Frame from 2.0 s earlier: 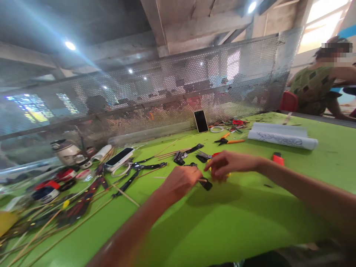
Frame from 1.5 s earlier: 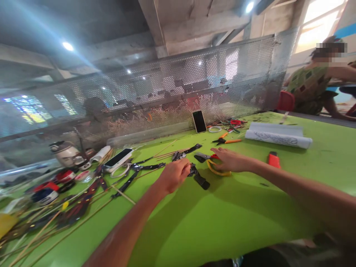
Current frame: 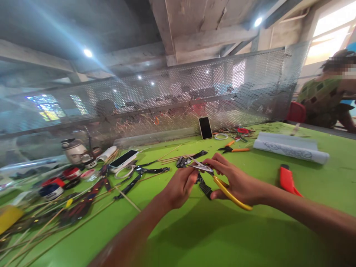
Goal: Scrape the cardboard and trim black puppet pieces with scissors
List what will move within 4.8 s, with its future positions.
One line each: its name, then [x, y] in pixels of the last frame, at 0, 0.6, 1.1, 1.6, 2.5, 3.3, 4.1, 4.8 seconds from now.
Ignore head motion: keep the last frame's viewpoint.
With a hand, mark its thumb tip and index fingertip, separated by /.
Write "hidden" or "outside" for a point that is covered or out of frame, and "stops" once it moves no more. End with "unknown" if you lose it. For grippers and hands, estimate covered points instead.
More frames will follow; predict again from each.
scissors with red and yellow handles: [214, 176] [217, 176] [218, 173] [216, 170] [216, 171] [217, 171] [215, 170] [217, 167]
right hand: [210, 196]/[201, 162] [217, 177]/[208, 169] [218, 171]/[214, 168] [209, 181]/[209, 157] [209, 183]/[206, 158] [212, 174]/[210, 162] [211, 175]/[210, 164] [211, 178]/[208, 155]

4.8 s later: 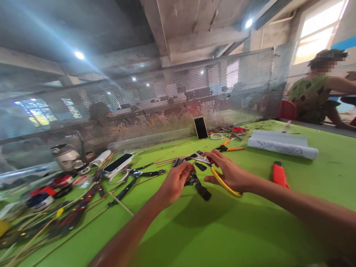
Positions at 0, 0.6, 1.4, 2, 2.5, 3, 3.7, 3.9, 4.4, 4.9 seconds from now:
scissors with red and yellow handles: [211, 167] [211, 168] [213, 168] [211, 167] [208, 165] [214, 155] [212, 164] [209, 172] [207, 179] [227, 178]
left hand: [192, 166]/[194, 175] [193, 167]/[194, 174] [195, 169]/[197, 176] [193, 166]/[193, 176] [191, 166]/[193, 173] [193, 166]/[189, 178] [193, 164]/[193, 166] [192, 164]/[192, 164] [192, 166]/[188, 172] [201, 174]/[201, 177]
right hand: [206, 179]/[202, 155] [205, 181]/[202, 157] [215, 169]/[208, 157] [215, 168]/[208, 155] [212, 166]/[206, 154] [218, 158]/[215, 152] [210, 176]/[204, 170] [208, 185]/[204, 181] [204, 189]/[196, 181] [221, 185]/[215, 176]

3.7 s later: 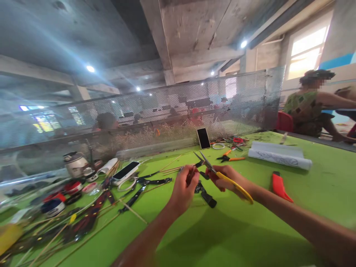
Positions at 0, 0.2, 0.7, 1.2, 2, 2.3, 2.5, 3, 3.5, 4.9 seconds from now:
scissors with red and yellow handles: [216, 173] [214, 179] [212, 187] [230, 185] [234, 188] [238, 188] [249, 189] [246, 191] [247, 195] hidden
left hand: [200, 173]/[199, 175] [200, 173]/[199, 173] [200, 174]/[196, 179] [208, 181]/[207, 184] [231, 193]/[227, 190] [264, 198]/[240, 186] [272, 199]/[253, 189] [263, 204]/[246, 188] [264, 208]/[246, 189] [227, 173]/[228, 183]
right hand: [215, 183]/[209, 179] [214, 192]/[210, 188] [210, 195]/[203, 188] [225, 191]/[219, 183] [231, 201]/[225, 198] [232, 195]/[236, 201] [238, 194]/[242, 203] [240, 197]/[235, 201] [241, 199]/[239, 206] unknown

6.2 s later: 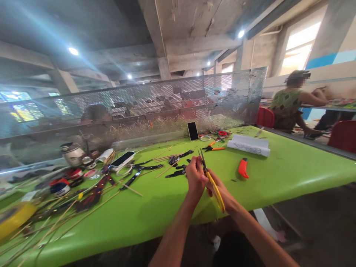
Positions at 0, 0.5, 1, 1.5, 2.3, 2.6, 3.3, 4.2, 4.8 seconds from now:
scissors with red and yellow handles: [208, 174] [208, 174] [209, 175] [209, 175] [207, 171] [207, 171] [209, 172] [207, 172] [222, 161]
left hand: [199, 158]/[202, 166] [199, 161]/[201, 169] [200, 160]/[200, 167] [201, 159]/[200, 167] [216, 176]/[205, 165] [216, 177]/[210, 166] [217, 179]/[211, 168] [215, 183]/[206, 170] [204, 182]/[204, 174]
right hand: [201, 176]/[199, 177] [199, 179]/[202, 182] [203, 180]/[201, 178] [207, 184]/[204, 180] [199, 171]/[201, 175] [198, 171]/[199, 172] [200, 172]/[200, 174] [201, 177]/[201, 179] [212, 161]/[212, 163]

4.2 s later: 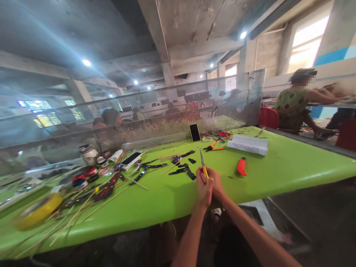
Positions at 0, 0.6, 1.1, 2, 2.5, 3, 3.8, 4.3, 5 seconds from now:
scissors with red and yellow handles: [204, 169] [217, 159] [215, 151] [212, 140] [203, 149] [196, 156] [195, 157] [195, 158] [196, 155]
left hand: [211, 178]/[204, 168] [200, 177]/[201, 171] [205, 163]/[208, 160] [207, 162]/[207, 160] [183, 147]/[183, 149] [185, 151]/[185, 150] [187, 153]/[185, 152] [186, 152]/[184, 152] [185, 152]/[185, 148]
right hand: [198, 174]/[200, 176] [208, 159]/[210, 162] unknown

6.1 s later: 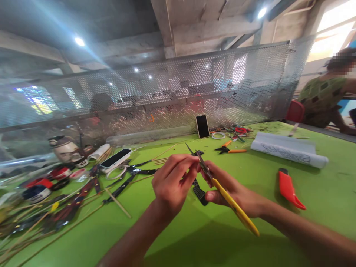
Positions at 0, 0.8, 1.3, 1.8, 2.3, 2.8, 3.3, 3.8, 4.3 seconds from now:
right hand: [204, 198]/[193, 164] [203, 198]/[193, 173] [204, 196]/[194, 175] [203, 191]/[193, 166] [203, 188]/[197, 176] [202, 190]/[194, 175] [203, 192]/[194, 179] [202, 192]/[195, 181] [206, 193]/[195, 181]

